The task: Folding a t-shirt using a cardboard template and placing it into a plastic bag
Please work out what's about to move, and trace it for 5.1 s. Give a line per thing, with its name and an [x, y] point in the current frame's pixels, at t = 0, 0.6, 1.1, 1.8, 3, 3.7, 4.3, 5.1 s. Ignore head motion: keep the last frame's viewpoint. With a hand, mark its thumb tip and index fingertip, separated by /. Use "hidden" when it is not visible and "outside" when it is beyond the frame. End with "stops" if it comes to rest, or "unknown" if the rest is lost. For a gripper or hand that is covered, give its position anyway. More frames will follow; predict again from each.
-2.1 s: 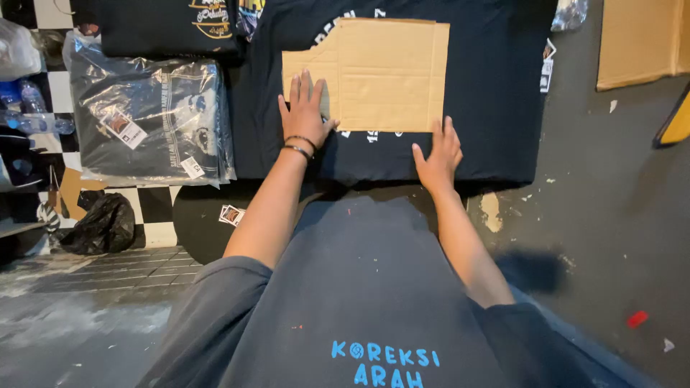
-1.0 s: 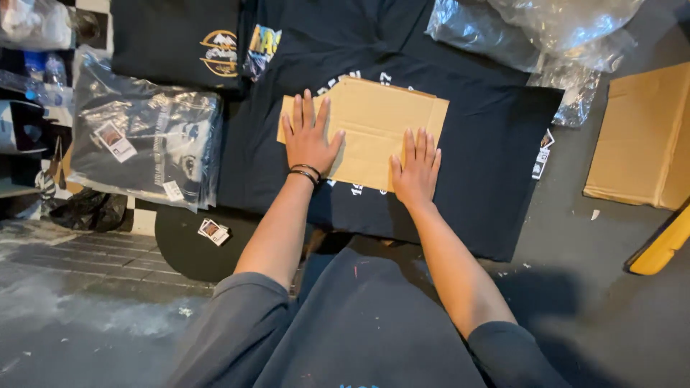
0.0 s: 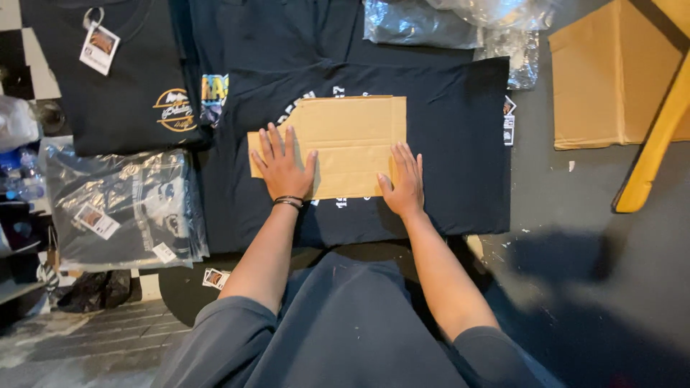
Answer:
left hand: [316, 153]/[290, 128] [317, 155]/[292, 129] [315, 162]/[296, 136] [315, 168]/[295, 137] [236, 137]/[219, 122] [218, 128]/[216, 128] [294, 154]/[276, 131] [311, 175]/[292, 141]
right hand: [379, 176]/[392, 147] [397, 171]/[399, 152] [407, 178]/[396, 163] [391, 185]/[396, 166] [390, 186]/[393, 166] [390, 184]/[394, 165] [391, 185]/[394, 165] [394, 231]/[405, 208]

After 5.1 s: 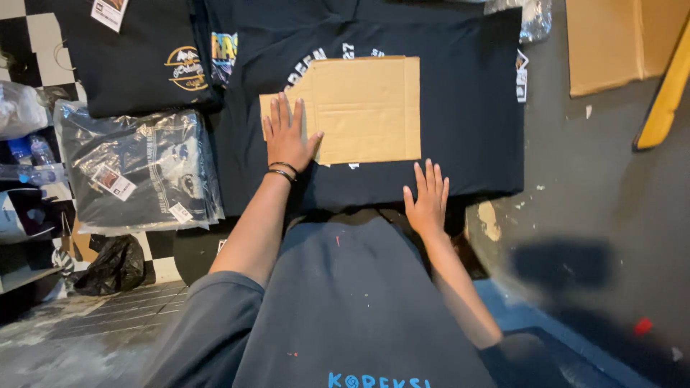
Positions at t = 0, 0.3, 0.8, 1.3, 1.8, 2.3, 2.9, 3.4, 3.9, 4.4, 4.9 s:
black t-shirt with white lettering: [377, 114] [377, 114] [377, 114] [377, 114] [377, 114] [377, 114] [387, 118] [384, 122] [379, 121] [379, 119] [386, 89]
left hand: [321, 134]/[300, 100] [334, 155]/[314, 119] [334, 155]/[316, 120] [333, 155]/[315, 120] [334, 157]/[315, 122] [294, 194]/[271, 173] [280, 218]/[278, 224] [297, 246]/[296, 241] [266, 213]/[248, 208] [268, 196]/[266, 185] [243, 82]/[226, 66]
right hand: [405, 188]/[416, 165] [417, 182]/[431, 160] [424, 184]/[432, 166] [433, 186]/[432, 167] [431, 187]/[431, 167] [429, 195]/[442, 176] [435, 194]/[438, 198] [429, 194]/[426, 201] [435, 192]/[438, 192] [416, 191]/[415, 189] [442, 125]/[440, 123]

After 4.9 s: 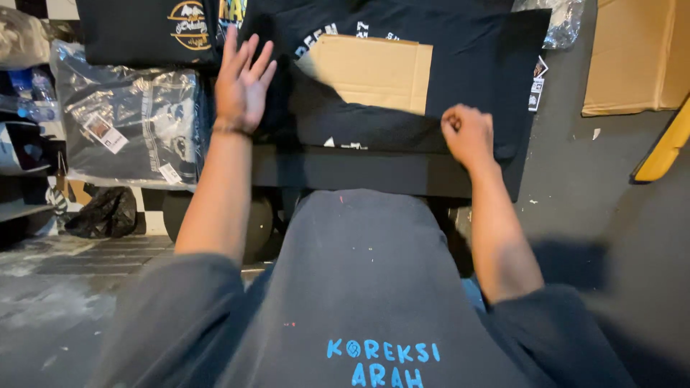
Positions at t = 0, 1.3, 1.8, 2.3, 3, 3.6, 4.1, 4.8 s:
black t-shirt with white lettering: [395, 78] [402, 85] [399, 81] [400, 78] [384, 71] [375, 70] [382, 74] [390, 80]
left hand: [245, 49]/[230, 28] [403, 133]/[408, 114] [397, 115]/[397, 97] [298, 102]/[283, 84] [265, 59]/[258, 59] [260, 101]/[242, 84] [240, 122]/[231, 122] [321, 117]/[300, 79]
right hand: [445, 124]/[443, 122] [488, 172]/[495, 167] [518, 129]/[534, 120] [515, 144]/[538, 122] [329, 86]/[335, 82] [348, 125]/[356, 99] [368, 152]/[376, 121] [388, 140]/[392, 112]

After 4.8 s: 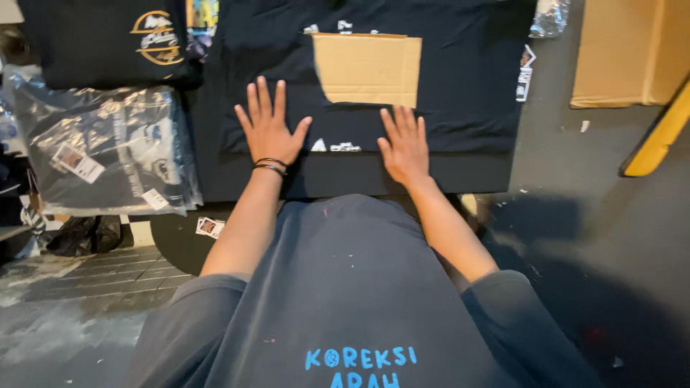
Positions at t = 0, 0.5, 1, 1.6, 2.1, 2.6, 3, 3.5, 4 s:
black t-shirt with white lettering: [377, 75] [379, 72] [392, 70] [404, 73] [404, 74] [394, 74] [393, 74] [382, 72] [380, 73]
left hand: [309, 121]/[282, 82] [381, 120]/[381, 97] [390, 98]/[390, 97] [392, 99]/[389, 95] [390, 100]/[388, 98] [386, 98]/[387, 96] [413, 100]/[411, 91] [447, 96]/[449, 93] [455, 102]/[454, 87]
right hand: [380, 139]/[382, 110] [475, 129]/[484, 113] [487, 107]/[497, 103] [527, 112]/[536, 103] [523, 135]/[535, 119] [515, 103]/[523, 102] [518, 120]/[537, 104] [512, 141]/[515, 141] [503, 136]/[524, 117]

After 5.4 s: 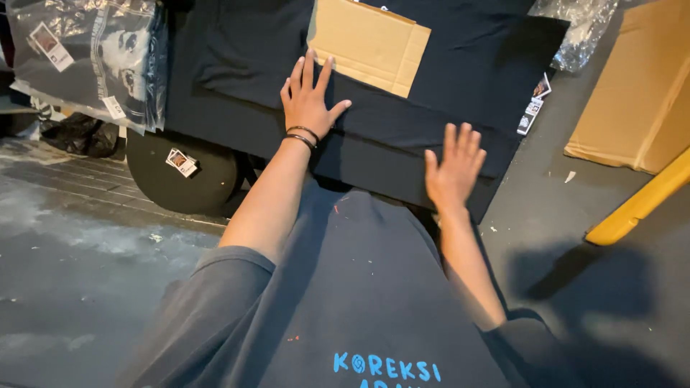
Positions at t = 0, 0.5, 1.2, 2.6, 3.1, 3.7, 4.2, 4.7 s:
black t-shirt with white lettering: [384, 60] [384, 60] [384, 60] [359, 52] [364, 60] stops
left hand: [348, 99]/[332, 57] [284, 73]/[270, 38] [275, 45]/[256, 3] [204, 11]/[194, 7] [206, 36]/[197, 26] [218, 36]/[210, 8] [257, 75]/[246, 30] [279, 82]/[273, 44]
right hand: [429, 151]/[452, 125] [377, 140]/[395, 106] [362, 88]/[396, 58] [286, 34]/[287, 26] [294, 72]/[303, 72] [292, 59]/[296, 63] [274, 73]/[280, 48] [310, 109]/[317, 80]

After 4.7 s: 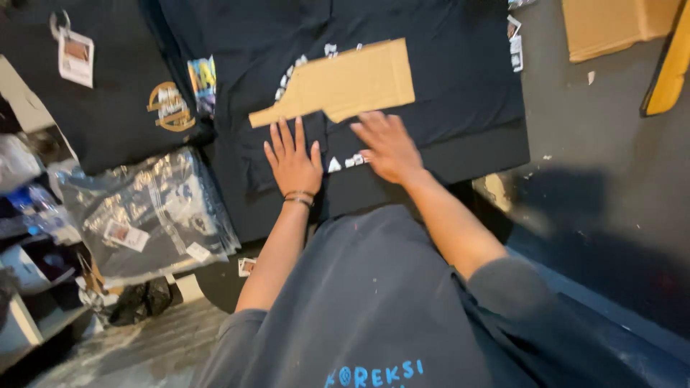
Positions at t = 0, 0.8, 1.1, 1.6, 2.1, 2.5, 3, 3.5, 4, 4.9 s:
left hand: [318, 145]/[299, 119] [325, 128]/[303, 110] [327, 128]/[299, 111] [407, 132]/[388, 105] [405, 131]/[388, 102] [414, 139]/[408, 111] [444, 135]/[439, 135] [443, 143]/[441, 135] [389, 130]/[371, 105] [331, 144]/[311, 116]
right hand: [359, 149]/[352, 123] [481, 114]/[489, 86] [496, 107]/[507, 77] [482, 115]/[490, 85] [455, 135]/[457, 103] [483, 129]/[487, 109] [523, 115]/[517, 109] [530, 110]/[523, 112] [484, 121]/[491, 91] [408, 136]/[407, 106]

